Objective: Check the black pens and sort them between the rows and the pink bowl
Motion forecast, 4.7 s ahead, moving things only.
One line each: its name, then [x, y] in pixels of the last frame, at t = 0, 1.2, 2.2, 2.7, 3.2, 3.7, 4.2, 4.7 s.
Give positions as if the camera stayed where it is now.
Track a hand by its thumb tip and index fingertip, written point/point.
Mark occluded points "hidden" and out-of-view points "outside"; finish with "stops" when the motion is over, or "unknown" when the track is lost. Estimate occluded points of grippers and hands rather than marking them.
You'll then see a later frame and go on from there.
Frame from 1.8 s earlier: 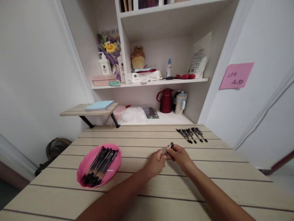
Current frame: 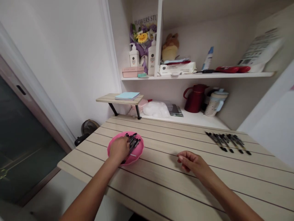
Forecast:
black pen: [217, 143] [190, 143] [184, 147] [188, 143] [191, 144] stops
left hand: [129, 144]/[130, 145] [187, 144]/[186, 147] [182, 141]/[186, 145] [186, 144]/[189, 149] [190, 147]/[193, 151] stops
right hand: [179, 157]/[179, 159] [196, 150]/[197, 154] [213, 142]/[212, 143] [200, 133]/[200, 133] [198, 133]/[195, 133] [194, 135]/[194, 139] [196, 136]/[192, 136] [194, 136]/[194, 139]

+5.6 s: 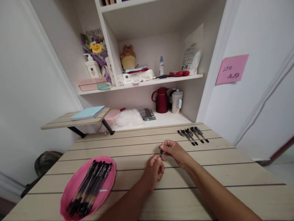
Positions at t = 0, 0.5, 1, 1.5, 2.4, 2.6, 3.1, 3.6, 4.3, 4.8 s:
black pen: [161, 155] [161, 154] [160, 153] [160, 153] [159, 155] [159, 154] [161, 157] [154, 153] [164, 173] [163, 173]
clear and black pen cap: hidden [180, 133] [179, 132] [173, 135] [165, 175] [165, 175] [165, 175] [165, 175] [173, 161] [175, 162]
left hand: [161, 158]/[164, 161] [161, 157]/[164, 161] [159, 156]/[163, 160] [159, 156]/[163, 160] [158, 157]/[162, 161] [159, 158]/[163, 161] [160, 159]/[164, 162] [154, 155]/[158, 157] [162, 178]/[166, 182] [161, 178]/[166, 182]
right hand: [161, 147]/[162, 148] [161, 146]/[162, 147] [179, 134]/[178, 133] [177, 138]/[176, 137] [167, 148]/[162, 148] [164, 146]/[160, 145] [162, 145]/[164, 149] [162, 154]/[162, 156] [172, 152]/[171, 147] [174, 154]/[170, 147]

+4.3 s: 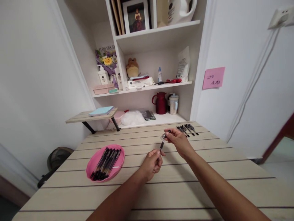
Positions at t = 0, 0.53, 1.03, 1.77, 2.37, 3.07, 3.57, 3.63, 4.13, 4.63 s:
black pen: [161, 149] [160, 149] [159, 150] [156, 152] [110, 148] [108, 155] hidden hidden hidden hidden
black pen: [185, 132] [185, 132] [185, 132] [185, 132] [185, 132] [185, 132] [180, 131] [178, 132] [156, 144] [158, 144]
clear and black pen cap: [166, 134] [167, 136] [164, 135] [157, 145] [113, 143] hidden hidden hidden hidden hidden
left hand: [160, 151]/[163, 155] [159, 151]/[163, 156] [157, 152]/[161, 157] [157, 154]/[159, 156] [108, 152]/[110, 152] [110, 158]/[107, 158] [151, 155]/[152, 154] [155, 151]/[156, 151] [157, 142]/[159, 145] [158, 142]/[161, 145]
right hand: [166, 132]/[166, 131] [168, 134]/[166, 131] [164, 134]/[163, 133] [156, 142]/[156, 145] [170, 162]/[178, 168] [186, 143]/[188, 146] [185, 135]/[184, 136] [181, 137]/[181, 138] [174, 138]/[175, 141] [185, 132]/[184, 133]

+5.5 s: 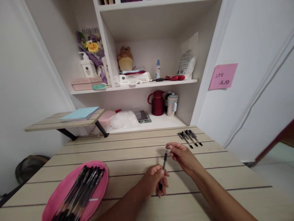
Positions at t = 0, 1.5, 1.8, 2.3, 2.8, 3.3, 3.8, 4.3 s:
right hand: [169, 147]/[168, 145] [168, 153]/[167, 153] [169, 153]/[168, 154] [169, 154]/[167, 154] [168, 154]/[166, 153] [168, 153]/[168, 153] [180, 137]/[180, 136] [181, 137]/[180, 135]

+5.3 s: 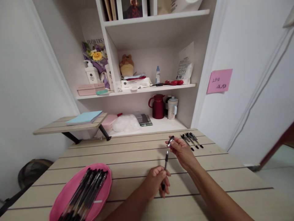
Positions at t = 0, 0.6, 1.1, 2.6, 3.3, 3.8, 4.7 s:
black pen: [189, 145] [189, 145] [189, 145] [188, 144] [157, 160] [158, 160] [169, 162]
clear and black pen cap: [170, 141] [167, 153] [166, 156] hidden hidden hidden hidden
left hand: [167, 171]/[169, 175] [167, 171]/[170, 175] [167, 172]/[169, 177] [134, 179]/[137, 178] [157, 155]/[159, 160] [158, 156]/[162, 160] [170, 164]/[175, 169]
right hand: [171, 142]/[170, 138] [166, 150]/[165, 147] [165, 154]/[165, 151] [193, 150]/[193, 151] [182, 148]/[182, 150] [191, 141]/[190, 142] [176, 145]/[175, 144]

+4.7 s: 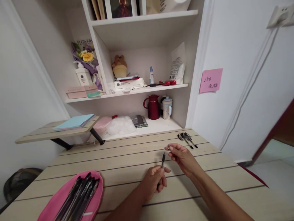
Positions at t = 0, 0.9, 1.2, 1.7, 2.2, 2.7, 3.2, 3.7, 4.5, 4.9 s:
right hand: [169, 148]/[169, 147] [165, 153]/[165, 156] [165, 151]/[162, 152] [164, 153]/[165, 157] [165, 152]/[164, 155] [165, 152]/[163, 154] [165, 153]/[166, 156] [165, 157]/[163, 155] [164, 154]/[168, 158] [163, 155]/[165, 157]

